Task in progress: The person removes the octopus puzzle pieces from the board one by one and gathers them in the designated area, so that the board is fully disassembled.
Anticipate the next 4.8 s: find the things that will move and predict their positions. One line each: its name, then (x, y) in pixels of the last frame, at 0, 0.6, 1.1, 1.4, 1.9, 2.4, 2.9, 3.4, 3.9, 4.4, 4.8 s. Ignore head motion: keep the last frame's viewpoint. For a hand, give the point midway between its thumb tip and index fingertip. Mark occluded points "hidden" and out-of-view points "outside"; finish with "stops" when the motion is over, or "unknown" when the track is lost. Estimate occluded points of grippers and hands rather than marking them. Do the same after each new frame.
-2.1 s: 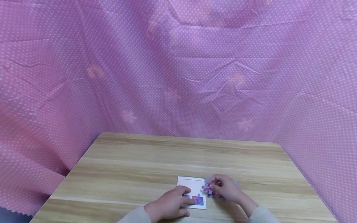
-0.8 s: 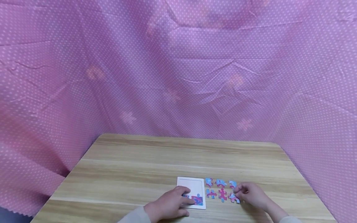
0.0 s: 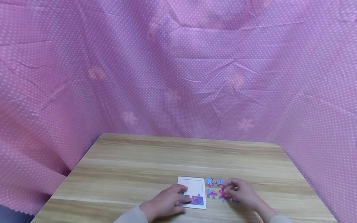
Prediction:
blue puzzle corner piece: hidden (184, 202) (183, 202) (184, 202) (184, 202) (184, 200) (192, 196) (209, 201) (214, 209) stops
left hand: (187, 205) (177, 208) (176, 203) stops
right hand: (220, 189) (196, 191) (184, 198) (182, 200) (182, 199) (183, 196) (192, 190) (206, 196) (211, 204) (210, 202) (200, 199)

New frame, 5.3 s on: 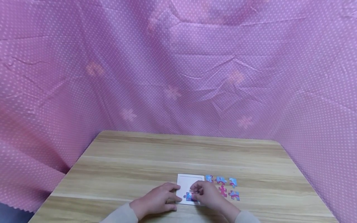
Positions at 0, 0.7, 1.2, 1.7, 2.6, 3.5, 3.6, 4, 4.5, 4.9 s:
blue and purple puzzle edge piece: (189, 196) (189, 196) (190, 194) (207, 190) (223, 206) stops
right hand: (188, 193) (188, 193) (189, 191) (205, 187) (223, 201) (209, 192) (206, 192) (196, 191) stops

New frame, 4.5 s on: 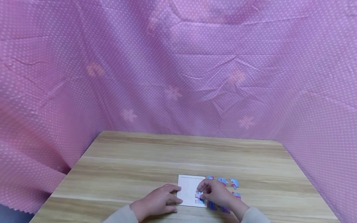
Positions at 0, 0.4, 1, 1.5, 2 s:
magenta and blue puzzle corner piece: (199, 198) (200, 197) (200, 199) (217, 198) hidden
right hand: (196, 194) (197, 193) (199, 194) (215, 195) unknown

